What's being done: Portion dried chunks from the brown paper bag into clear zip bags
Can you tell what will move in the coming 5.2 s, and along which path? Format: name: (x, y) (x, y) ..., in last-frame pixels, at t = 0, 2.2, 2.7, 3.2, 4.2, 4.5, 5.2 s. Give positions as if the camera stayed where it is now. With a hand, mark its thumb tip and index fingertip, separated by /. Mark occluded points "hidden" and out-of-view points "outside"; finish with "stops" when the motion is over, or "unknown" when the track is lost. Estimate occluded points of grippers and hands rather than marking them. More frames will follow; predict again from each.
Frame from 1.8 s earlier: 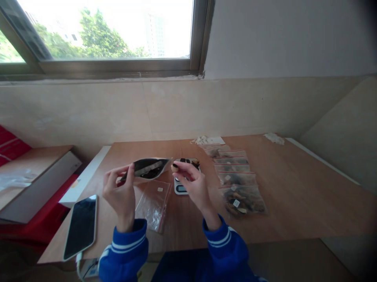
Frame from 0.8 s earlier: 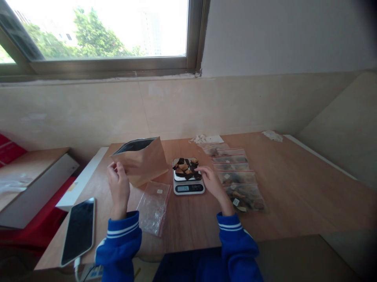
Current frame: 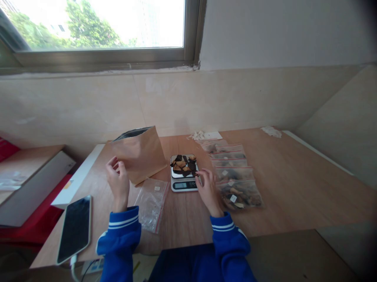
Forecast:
clear zip bag: (151, 204) (151, 204) (148, 202) (147, 199) (164, 196) (169, 192) (171, 186)
right hand: (199, 177)/(196, 173) (136, 144)/(146, 151) (145, 132)/(141, 137) (169, 195)/(166, 200) (192, 184)/(188, 185) (184, 170)/(191, 163) (192, 170)/(192, 166)

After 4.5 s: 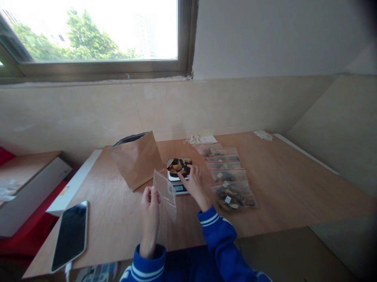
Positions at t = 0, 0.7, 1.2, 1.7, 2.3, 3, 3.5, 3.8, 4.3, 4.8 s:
clear zip bag: (165, 193) (167, 188) (168, 187) (168, 188) (154, 193) (152, 195) (153, 199) (151, 197) (149, 197) (151, 201)
handful of dried chunks: (184, 171) (189, 172) (195, 169) (195, 167) (151, 194) (150, 192) (153, 197) (152, 196) (150, 195) hidden
left hand: (155, 186)/(158, 197) (159, 182)/(161, 190) (160, 182)/(162, 191) (162, 183)/(164, 191) (145, 188)/(150, 196) (145, 191)/(149, 201) (147, 195)/(150, 204) (145, 195)/(149, 206) stops
right hand: (181, 173)/(187, 166) (188, 173)/(188, 169) (193, 167)/(192, 166) (192, 160)/(191, 162) (180, 177)/(176, 178) (179, 182)/(177, 184) (182, 172)/(180, 169) (183, 170)/(180, 169) (173, 171)/(169, 164) (169, 173)/(168, 170)

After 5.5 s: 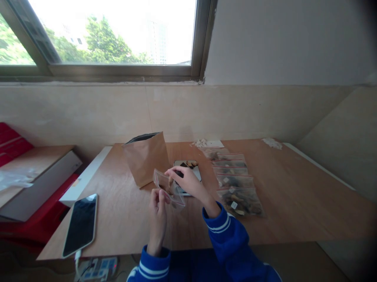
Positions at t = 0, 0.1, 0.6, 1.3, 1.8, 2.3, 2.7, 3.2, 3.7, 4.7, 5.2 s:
clear zip bag: (168, 191) (169, 190) (171, 190) (175, 192) (176, 196) (182, 199) (189, 200) (188, 201) (186, 198) (188, 199) (188, 200)
handful of dried chunks: (176, 175) (176, 177) (170, 187) hidden hidden hidden hidden hidden hidden hidden hidden
few dried chunks: (190, 164) (190, 164) (190, 164) (198, 162) (181, 186) hidden hidden hidden hidden hidden hidden
left hand: (162, 191)/(166, 198) (163, 190)/(167, 197) (165, 188)/(169, 196) (168, 189)/(173, 198) (170, 190)/(175, 198) (173, 196)/(177, 200) (178, 191)/(178, 185) (173, 189)/(174, 190) (166, 188)/(168, 189) stops
right hand: (169, 170)/(166, 175) (168, 173)/(165, 177) (179, 163)/(177, 159) (196, 159)/(195, 159) (176, 175)/(171, 177) (189, 193)/(185, 190) (201, 189)/(196, 189) (202, 187)/(201, 192) (202, 189)/(199, 188) (206, 189)/(204, 187) (206, 189)/(204, 188)

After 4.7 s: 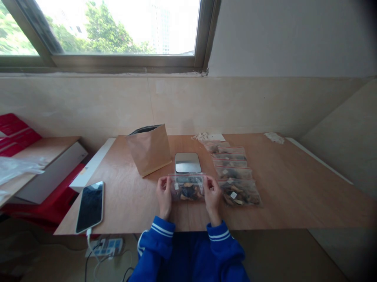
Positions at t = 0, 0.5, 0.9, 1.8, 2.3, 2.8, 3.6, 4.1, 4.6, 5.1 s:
left hand: (170, 178)/(170, 180) (170, 178)/(170, 180) (170, 178)/(169, 181) (175, 180)/(175, 180) (174, 179)/(175, 181) (176, 181)/(178, 182) (176, 181)/(177, 181) (176, 181)/(177, 181) (179, 183)/(179, 182) (179, 183)/(179, 183)
right hand: (206, 179)/(204, 178) (205, 179)/(204, 179) (206, 179)/(205, 180) (203, 179)/(202, 178) (204, 179)/(203, 178) (207, 179)/(204, 179) (200, 179)/(199, 180) (200, 179)/(198, 180) (196, 182)/(194, 181) (196, 182)/(195, 182)

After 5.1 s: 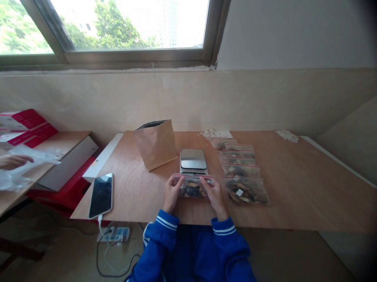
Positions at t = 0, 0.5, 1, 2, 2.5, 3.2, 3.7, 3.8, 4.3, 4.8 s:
clear zip bag: (192, 187) (192, 188) (192, 187) (190, 189) (189, 188) (191, 186) (203, 182) (210, 182) (252, 198) (248, 200)
left hand: (184, 177)/(184, 177) (187, 179)/(187, 179) (186, 181)/(187, 180) (185, 183)/(186, 184) (185, 180)/(186, 180) (174, 175)/(180, 178) (166, 174)/(178, 180) (167, 174)/(179, 180) (165, 175)/(178, 182) (168, 175)/(179, 183)
right hand: (201, 178)/(200, 177) (198, 180)/(196, 180) (201, 180)/(201, 173) (194, 178)/(194, 184) (194, 179)/(194, 184) (205, 179)/(201, 181) (224, 169)/(220, 175) (232, 167)/(229, 173) (271, 181)/(272, 185) (243, 183)/(247, 176)

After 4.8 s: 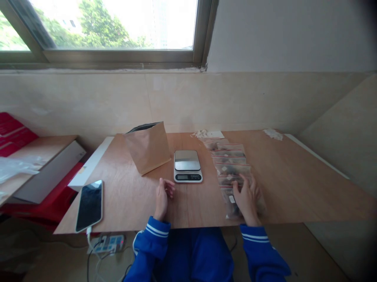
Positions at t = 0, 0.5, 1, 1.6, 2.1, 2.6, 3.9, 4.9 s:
clear zip bag: (240, 199) (237, 190) (237, 190) (237, 190) (237, 190) (238, 188) (190, 182) (171, 187)
left hand: (162, 179)/(174, 186) (165, 179)/(174, 187) (159, 180)/(162, 180) (151, 167)/(138, 158) (150, 165)/(145, 157) (148, 168)/(135, 160) (171, 188)/(178, 189) (173, 184)/(175, 186)
right hand: (235, 182)/(239, 175) (234, 176)/(235, 171) (234, 176)/(236, 171) (233, 173)/(236, 168) (233, 173)/(236, 168) (236, 174)/(236, 169) (199, 174)/(196, 172) (176, 185)/(170, 179)

